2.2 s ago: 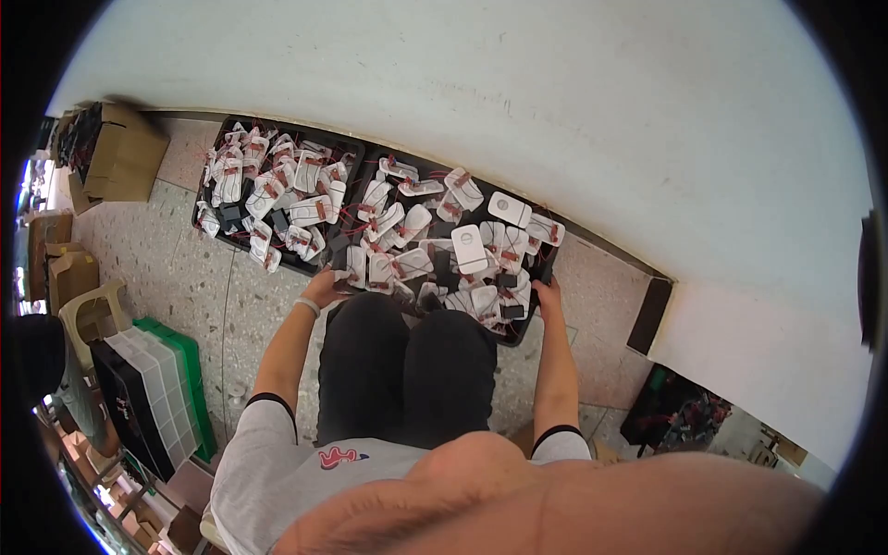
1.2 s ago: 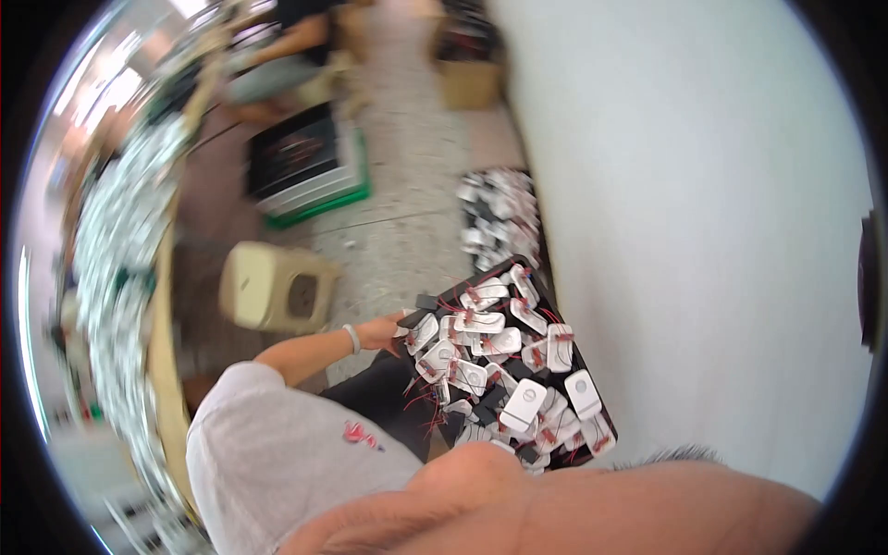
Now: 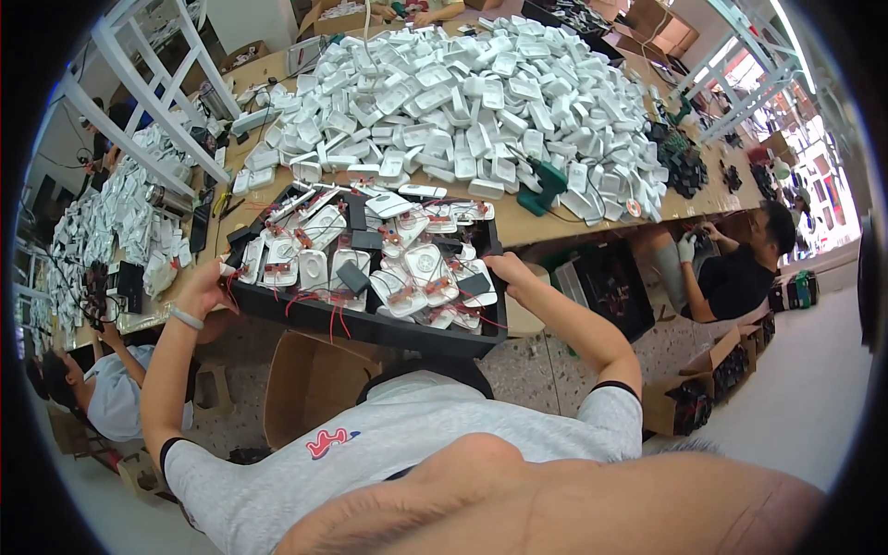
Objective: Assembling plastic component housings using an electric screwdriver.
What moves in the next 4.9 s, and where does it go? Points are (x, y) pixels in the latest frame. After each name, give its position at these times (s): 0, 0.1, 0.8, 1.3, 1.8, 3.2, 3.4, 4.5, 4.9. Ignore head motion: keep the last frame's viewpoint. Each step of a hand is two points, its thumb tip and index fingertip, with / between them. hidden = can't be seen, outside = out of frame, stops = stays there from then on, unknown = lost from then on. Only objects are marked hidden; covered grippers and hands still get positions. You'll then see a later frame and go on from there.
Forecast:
black plastic tray: (364, 271) (365, 254) (402, 105) (384, 101) (370, 108) (353, 211) (351, 189) (346, 152) (348, 137)
left hand: (229, 265)/(238, 256) (231, 236)/(235, 235) (295, 67)/(285, 73) (278, 81)/(270, 85) (275, 88)/(264, 95) (258, 124)/(255, 114) (284, 109)/(283, 103) (232, 172)/(247, 171) (290, 181)/(302, 184)
right hand: (478, 261)/(474, 262) (468, 232)/(463, 238) (500, 102)/(482, 132) (471, 121)/(479, 123) (453, 109)/(465, 111) (441, 196)/(443, 191) (433, 153)/(438, 149) (450, 134)/(449, 134) (451, 116)/(444, 124)

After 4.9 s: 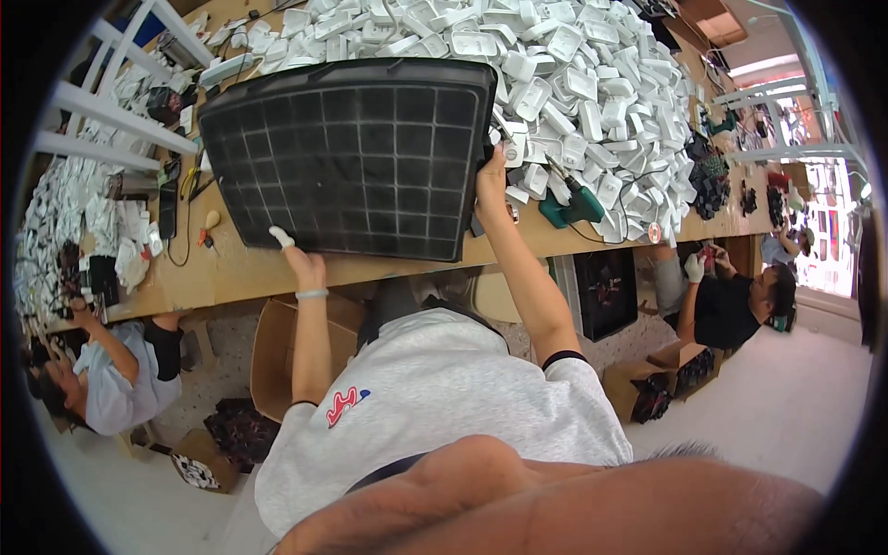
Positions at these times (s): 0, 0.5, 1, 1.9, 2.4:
black plastic tray: (350, 160) (359, 160) (321, 179) (276, 146) (484, 220)
left hand: (272, 227)/(288, 212) (275, 213)/(293, 202) (271, 256)/(286, 236) (222, 253)/(236, 219) (372, 305)/(352, 270)
right hand: (501, 148)/(485, 145) (494, 134)/(479, 135) (444, 161)/(452, 173) (420, 120)/(428, 117) (683, 344)/(701, 250)

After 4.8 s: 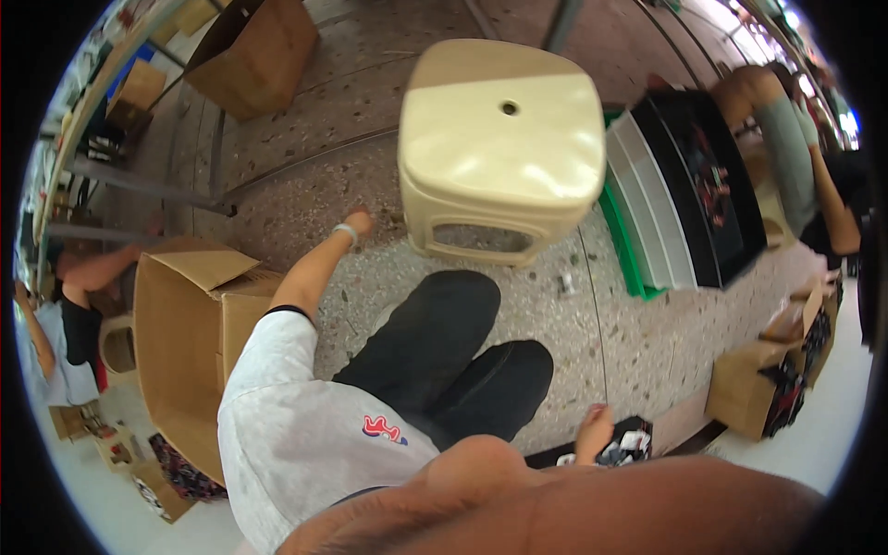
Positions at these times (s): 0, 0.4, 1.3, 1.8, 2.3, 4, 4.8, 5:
left hand: (368, 221)/(365, 217) (402, 178)/(400, 174) unknown
right hand: (589, 408)/(591, 410) (548, 382)/(551, 388) unknown

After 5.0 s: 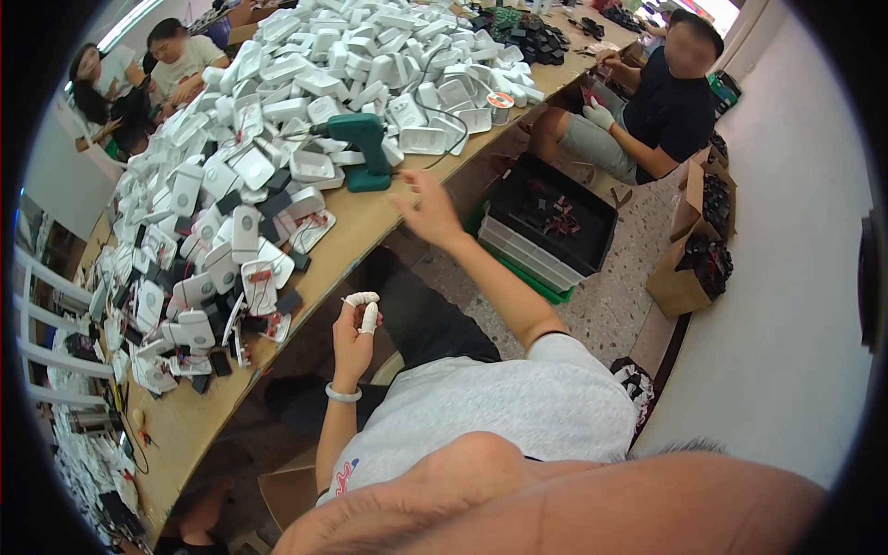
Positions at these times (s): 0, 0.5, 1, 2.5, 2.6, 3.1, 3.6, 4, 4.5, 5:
green electric screwdriver: (359, 137) (368, 124) (394, 118) (433, 112) (440, 114) (450, 121) (439, 132) (436, 153) (437, 169) (450, 151)
green battery pack: (369, 180) (372, 168) (383, 182) (393, 176) (397, 176) (398, 179) (390, 190) (386, 205) (389, 214) (394, 203)
left hand: (373, 307)/(377, 300) (400, 191)/(396, 180) (370, 154)/(379, 142) (408, 131)/(423, 131) (420, 136)/(432, 136) (437, 153)/(441, 152) (414, 168)/(416, 159) (410, 185)/(411, 173) (412, 190)/(407, 178) (424, 178)/(428, 173)
right hand: (393, 200)/(403, 173) (383, 131)/(403, 109) (401, 121)/(404, 110) (430, 108)/(432, 113) (440, 111)/(441, 116) (472, 122)/(471, 125) (438, 124)/(442, 122) (433, 147)/(438, 140) (419, 166)/(427, 156) (463, 151)/(468, 146)

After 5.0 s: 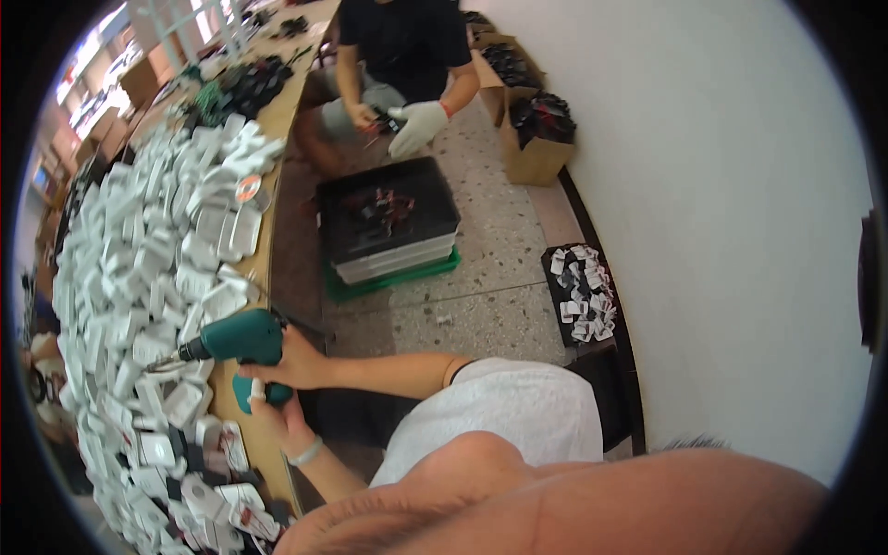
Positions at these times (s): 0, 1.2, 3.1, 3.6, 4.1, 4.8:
green battery pack: (258, 394) (304, 501) outside outside outside outside
left hand: (251, 381)/(250, 364) (302, 495)/(299, 488) outside/(307, 551) outside outside outside

